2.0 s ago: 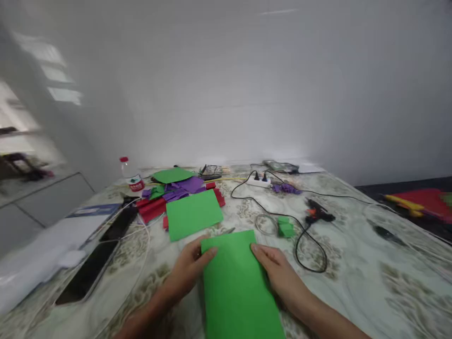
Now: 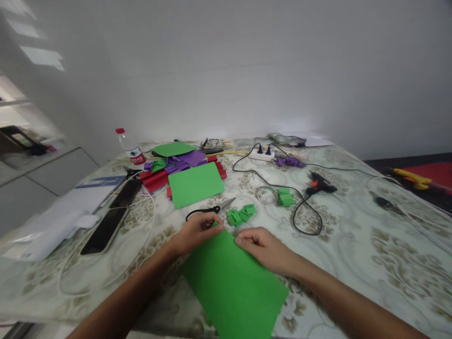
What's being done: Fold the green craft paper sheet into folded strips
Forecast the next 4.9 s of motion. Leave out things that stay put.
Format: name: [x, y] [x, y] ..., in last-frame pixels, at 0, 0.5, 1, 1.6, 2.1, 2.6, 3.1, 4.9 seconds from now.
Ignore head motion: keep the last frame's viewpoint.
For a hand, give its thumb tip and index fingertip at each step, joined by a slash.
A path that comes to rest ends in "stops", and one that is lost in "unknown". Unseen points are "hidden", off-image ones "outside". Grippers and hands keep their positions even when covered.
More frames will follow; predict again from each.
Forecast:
green craft paper sheet: [234, 281] [231, 285] [214, 247] [212, 220] [220, 238] [213, 251] [221, 227] [250, 243]
left hand: [225, 226]/[222, 230] [223, 222]/[219, 227] [203, 201]/[200, 207] [187, 189]/[188, 196] [196, 196]/[215, 213] [208, 205]/[224, 220] [199, 196]/[215, 209] [218, 224]/[220, 218]
right hand: [233, 239]/[244, 253] [241, 244]/[246, 252] [247, 232]/[252, 241] [245, 219]/[249, 222] [247, 215]/[248, 215] [244, 221]/[244, 215] [254, 208]/[255, 205] [263, 202]/[262, 211]

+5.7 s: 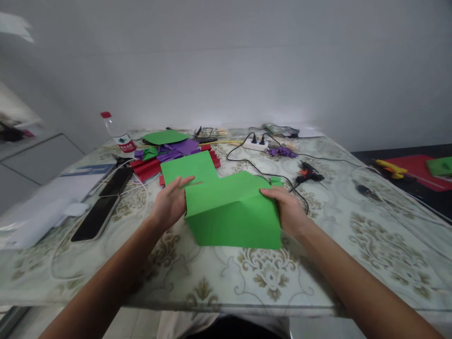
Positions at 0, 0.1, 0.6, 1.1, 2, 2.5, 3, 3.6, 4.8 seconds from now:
green craft paper sheet: [232, 207] [233, 209] [227, 214] [225, 200] [227, 263] [230, 264] [227, 258] [219, 255] [223, 250]
left hand: [183, 176]/[196, 178] [183, 176]/[198, 181] [208, 204]/[208, 192] [205, 199]/[204, 189] [217, 210]/[224, 216] [223, 220]/[221, 224] [221, 219]/[220, 226] [212, 216]/[214, 220] [220, 216]/[218, 223]
right hand: [259, 190]/[263, 193] [255, 189]/[259, 192] [242, 200]/[243, 199] [245, 199]/[246, 194] [227, 225]/[228, 230] [224, 226]/[228, 237] [224, 225]/[228, 236] [227, 222]/[229, 230] [235, 212]/[236, 217]

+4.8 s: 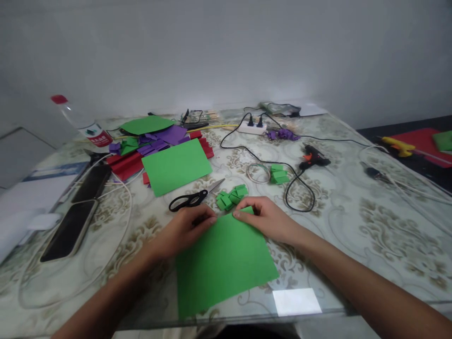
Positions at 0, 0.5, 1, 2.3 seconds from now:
green craft paper sheet: [222, 260] [225, 230] [230, 273] [230, 281]
left hand: [216, 219]/[214, 226] [190, 194]/[188, 202] [211, 211]/[207, 218] [220, 228]/[218, 234]
right hand: [233, 214]/[235, 217] [248, 198]/[249, 201] [224, 229]/[241, 238] [222, 237]/[227, 236]

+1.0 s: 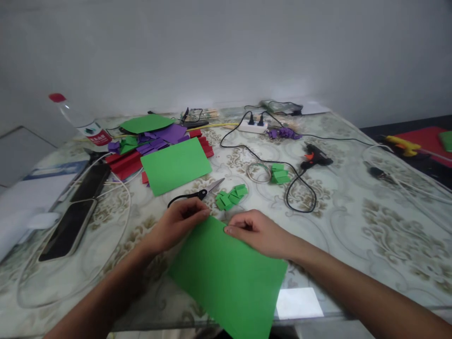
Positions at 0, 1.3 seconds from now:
left hand: [210, 212]/[206, 219] [219, 229]/[217, 234]
right hand: [223, 230]/[240, 240] [221, 238]/[227, 237]

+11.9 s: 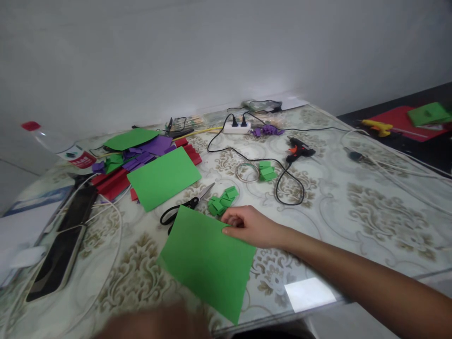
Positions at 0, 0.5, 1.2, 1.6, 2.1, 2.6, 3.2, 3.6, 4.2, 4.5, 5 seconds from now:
green craft paper sheet: [208, 260] [208, 248] [227, 275] [224, 281] [218, 289] [228, 296] [230, 301] [230, 303] [228, 301] [227, 299] [225, 296]
right hand: [223, 233]/[223, 229] [220, 217]/[225, 222] [222, 235]/[204, 218] [220, 240]/[206, 220] [220, 233]/[225, 231] [227, 232]/[228, 234] [222, 237]/[224, 239] [223, 239]/[225, 241] [221, 238]/[225, 240] [220, 235]/[223, 238] [220, 230]/[223, 234]

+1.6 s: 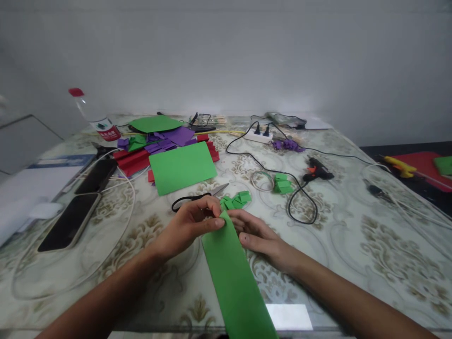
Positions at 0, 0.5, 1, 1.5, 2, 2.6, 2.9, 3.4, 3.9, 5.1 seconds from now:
green craft paper sheet: [235, 278] [229, 285] [228, 296] [233, 300] [233, 302] [230, 300] [230, 298] [228, 294] [229, 293] [228, 250]
left hand: [225, 222]/[218, 220] [224, 234]/[217, 229] [221, 233]/[225, 233] [230, 236]/[229, 243] [230, 238]/[228, 245] [229, 234]/[228, 242] [230, 231]/[226, 240] [228, 227]/[226, 236] [226, 225]/[225, 232] [197, 186]/[192, 195]
right hand: [239, 237]/[223, 215] [240, 231]/[239, 231] [236, 233]/[237, 235] [233, 236]/[234, 239] [233, 239]/[234, 242] [232, 237]/[234, 240] [232, 234]/[233, 238] [232, 229]/[233, 234] [232, 225]/[232, 230] [250, 199]/[252, 208]

